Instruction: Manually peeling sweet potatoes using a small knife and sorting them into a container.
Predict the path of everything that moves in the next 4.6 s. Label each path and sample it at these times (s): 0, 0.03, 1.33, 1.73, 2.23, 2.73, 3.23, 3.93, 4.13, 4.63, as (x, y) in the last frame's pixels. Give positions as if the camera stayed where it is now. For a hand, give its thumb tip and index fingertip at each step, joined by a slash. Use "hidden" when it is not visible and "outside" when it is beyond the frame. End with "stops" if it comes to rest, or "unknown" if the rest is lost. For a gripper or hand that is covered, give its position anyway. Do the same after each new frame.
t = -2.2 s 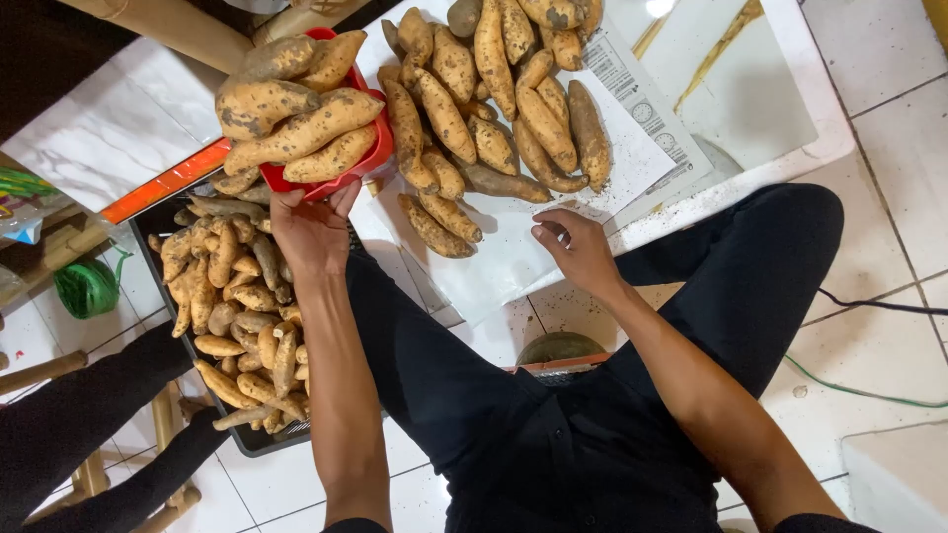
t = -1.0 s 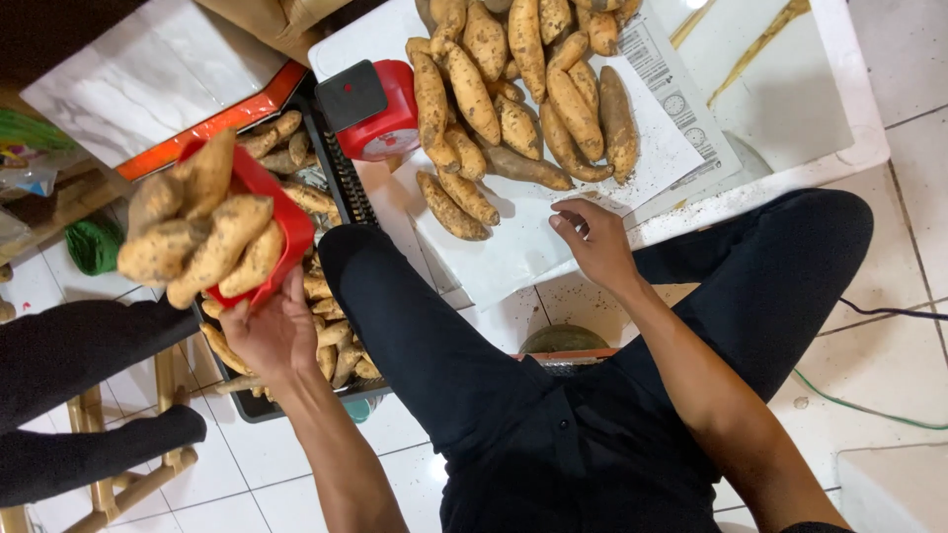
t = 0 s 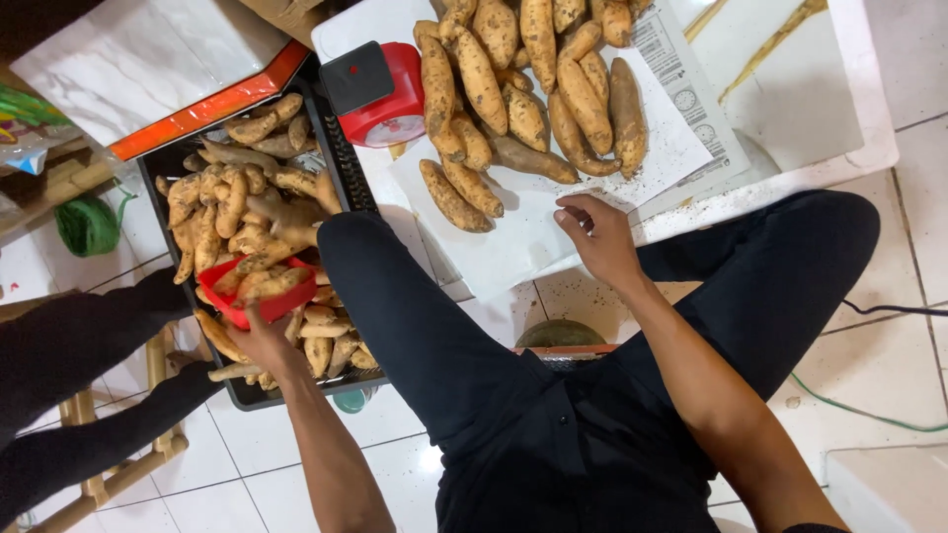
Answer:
red plastic scale tray: (255, 290) (255, 287) (193, 251) (304, 61) (338, 61) (343, 58) stops
long bent sweet potato: (579, 96) (579, 96) (579, 96) (579, 96) (579, 96) (579, 96) (579, 96) (579, 96) (578, 90) (567, 188)
left hand: (254, 294)/(234, 310) (252, 292)/(233, 308) (183, 309)/(157, 289) (258, 152)/(286, 126) (297, 140)/(309, 116) (305, 141)/(313, 118) (293, 151)/(315, 117) (533, 176)/(536, 175) (545, 188)/(547, 186) (574, 181)/(589, 168)
right hand: (559, 212)/(558, 202) (559, 212)/(558, 203) (562, 211)/(558, 202) (563, 210)/(562, 201) (562, 210)/(561, 199) (562, 211)/(561, 202) (562, 211)/(560, 202) (584, 140)/(607, 101) (571, 119)/(599, 90) (585, 215)/(562, 198)

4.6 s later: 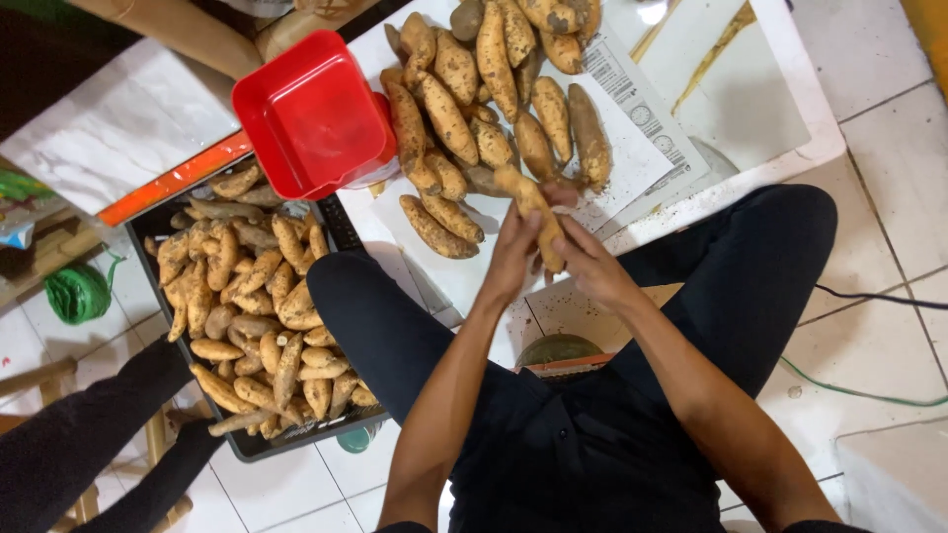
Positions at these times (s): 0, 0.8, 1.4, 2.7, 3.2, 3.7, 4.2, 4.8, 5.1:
long bent sweet potato: (535, 210) (527, 231) (525, 234) (537, 225) (525, 234) (534, 225) (521, 255) stops
left hand: (538, 204)/(553, 189) (533, 203)/(532, 177) (525, 205)/(531, 206) (524, 198)/(535, 209) (489, 193)/(498, 200) (490, 192)/(512, 186) (487, 193)/(514, 225) (529, 203)/(535, 219) (495, 193)/(514, 216)
right hand: (554, 233)/(532, 220) (539, 231)/(528, 273) (532, 238)/(522, 269) (564, 207)/(568, 216) (557, 212)/(558, 224) (563, 207)/(558, 202) (530, 261)/(511, 265) (524, 256)/(518, 278) (524, 259)/(521, 280)

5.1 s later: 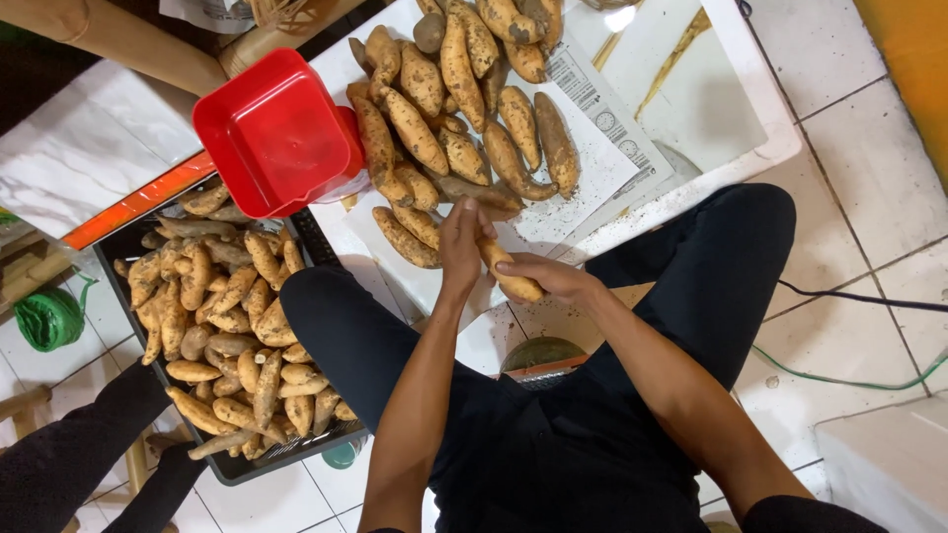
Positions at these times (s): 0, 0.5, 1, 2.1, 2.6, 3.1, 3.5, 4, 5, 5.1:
long bent sweet potato: (499, 261) (506, 248) (508, 259) (498, 240) (502, 243) (498, 243) (494, 255) (504, 248) stops
left hand: (465, 201)/(484, 224) (510, 211)/(506, 192) (472, 200)/(505, 214) (465, 201)/(468, 191) (493, 207)/(490, 193) (464, 201)/(492, 221) (472, 202)/(485, 224) (509, 219)/(511, 231) (504, 214)/(505, 203) (508, 215)/(507, 209)
right hand: (496, 266)/(496, 286) (509, 250)/(492, 260) (508, 262)/(496, 274) (509, 250)/(495, 259) (518, 232)/(507, 267) (513, 234)/(510, 271) (502, 255)/(484, 267) (521, 227)/(511, 276) (518, 243)/(502, 257) (512, 256)/(495, 267)

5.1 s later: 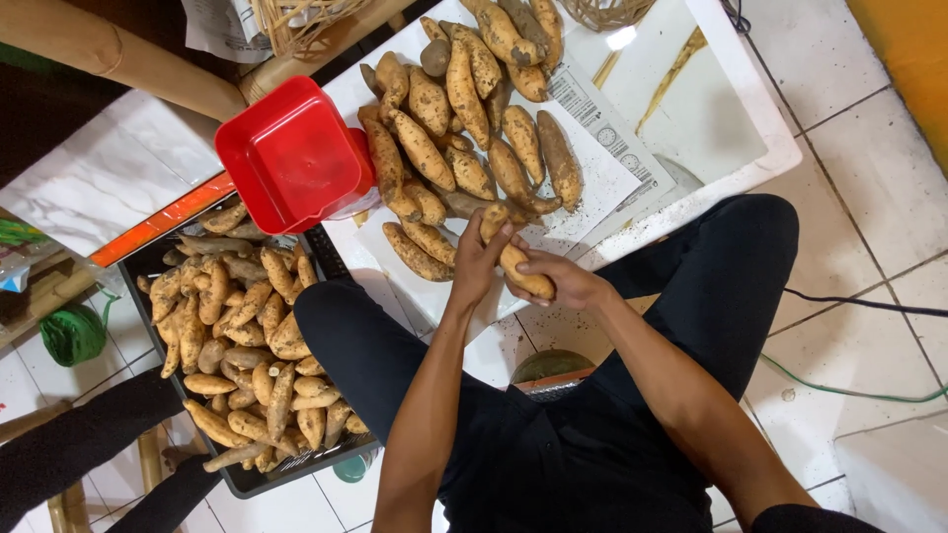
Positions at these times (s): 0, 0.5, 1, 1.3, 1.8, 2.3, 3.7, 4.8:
long bent sweet potato: (511, 256) (504, 253) (513, 242) (504, 253) (506, 248) (504, 248) (504, 246) (500, 238)
left hand: (513, 225)/(512, 219) (484, 210)/(490, 193) (506, 218)/(503, 205) (496, 221)/(494, 219) (478, 210)/(508, 218) (502, 222)/(502, 213) (489, 230)/(506, 219) (470, 209)/(511, 209)
right hand: (517, 265)/(501, 276) (517, 251)/(511, 282) (513, 245)/(510, 254) (515, 253)/(509, 280) (525, 240)/(525, 284) (515, 248)/(514, 285) (528, 238)/(521, 269) (525, 240)/(504, 268)

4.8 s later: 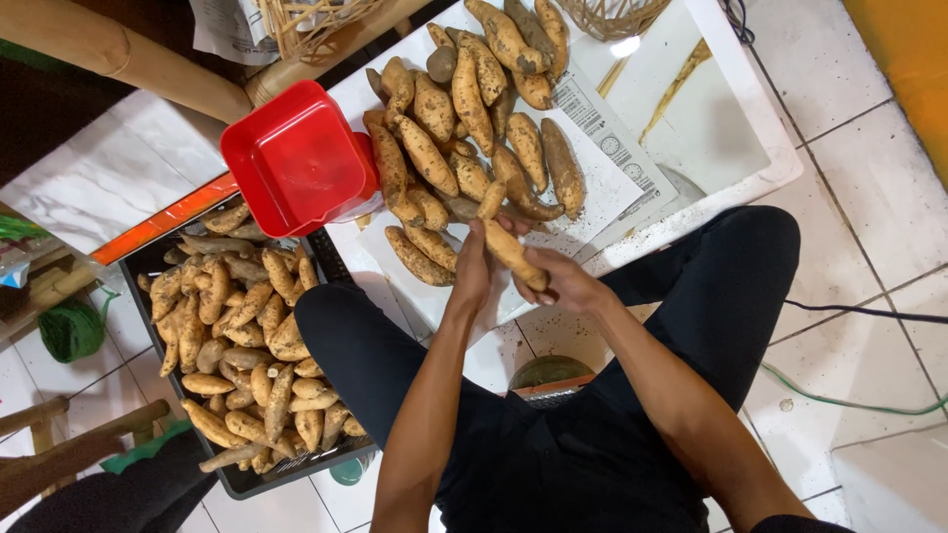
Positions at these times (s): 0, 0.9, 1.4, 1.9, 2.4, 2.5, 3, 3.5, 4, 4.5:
long bent sweet potato: (504, 244) (498, 256) (503, 243) (496, 257) (494, 236) (494, 238) (505, 224) (526, 254) (524, 259) (531, 261)
left hand: (474, 215)/(514, 215) (464, 221)/(497, 236) (498, 223)/(506, 223) (500, 219)/(499, 230) (517, 233)/(514, 226) (510, 228)/(505, 225) (523, 238)/(518, 214) (514, 235)/(541, 244) (514, 235)/(547, 252) (519, 238)/(545, 262)
right hand: (528, 247)/(507, 274) (525, 253)/(524, 301) (514, 255)/(518, 281) (493, 282)/(508, 277) (512, 255)/(513, 277) (503, 265)/(511, 275) (532, 235)/(512, 261) (532, 233)/(545, 202) (576, 200)/(542, 200) (569, 207)/(548, 205)

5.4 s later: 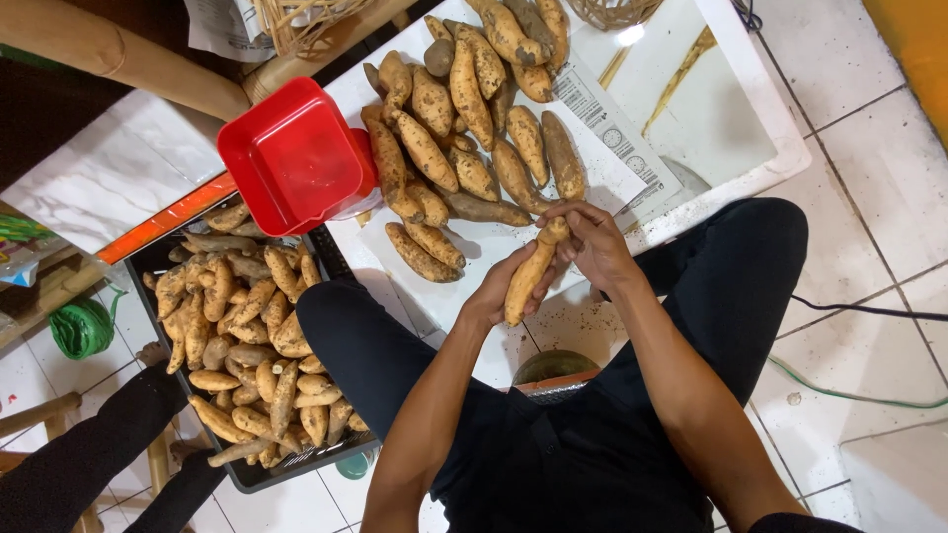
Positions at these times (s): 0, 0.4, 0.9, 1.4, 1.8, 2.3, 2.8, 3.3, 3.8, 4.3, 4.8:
long bent sweet potato: (533, 266) (528, 266) (531, 260) (524, 246) (546, 226) (547, 232) (578, 212) (499, 237) (518, 222) (510, 237) (511, 226)
left hand: (535, 237)/(556, 262) (529, 240)/(552, 262) (535, 237)/(554, 238) (540, 244)/(534, 227) (531, 240)/(553, 264) (513, 228)/(552, 275) (521, 234)/(534, 218) (486, 215)/(487, 196) (520, 224)/(519, 200) (518, 230)/(535, 219) (517, 224)/(522, 200)
right hand: (567, 210)/(547, 208) (548, 240)/(543, 216) (585, 194)/(543, 204) (543, 223)/(546, 198) (585, 193)/(592, 175) (553, 221)/(526, 216) (599, 189)/(557, 199) (527, 254)/(511, 285) (519, 251)/(513, 262) (522, 262)/(513, 278) (518, 263)/(525, 276)

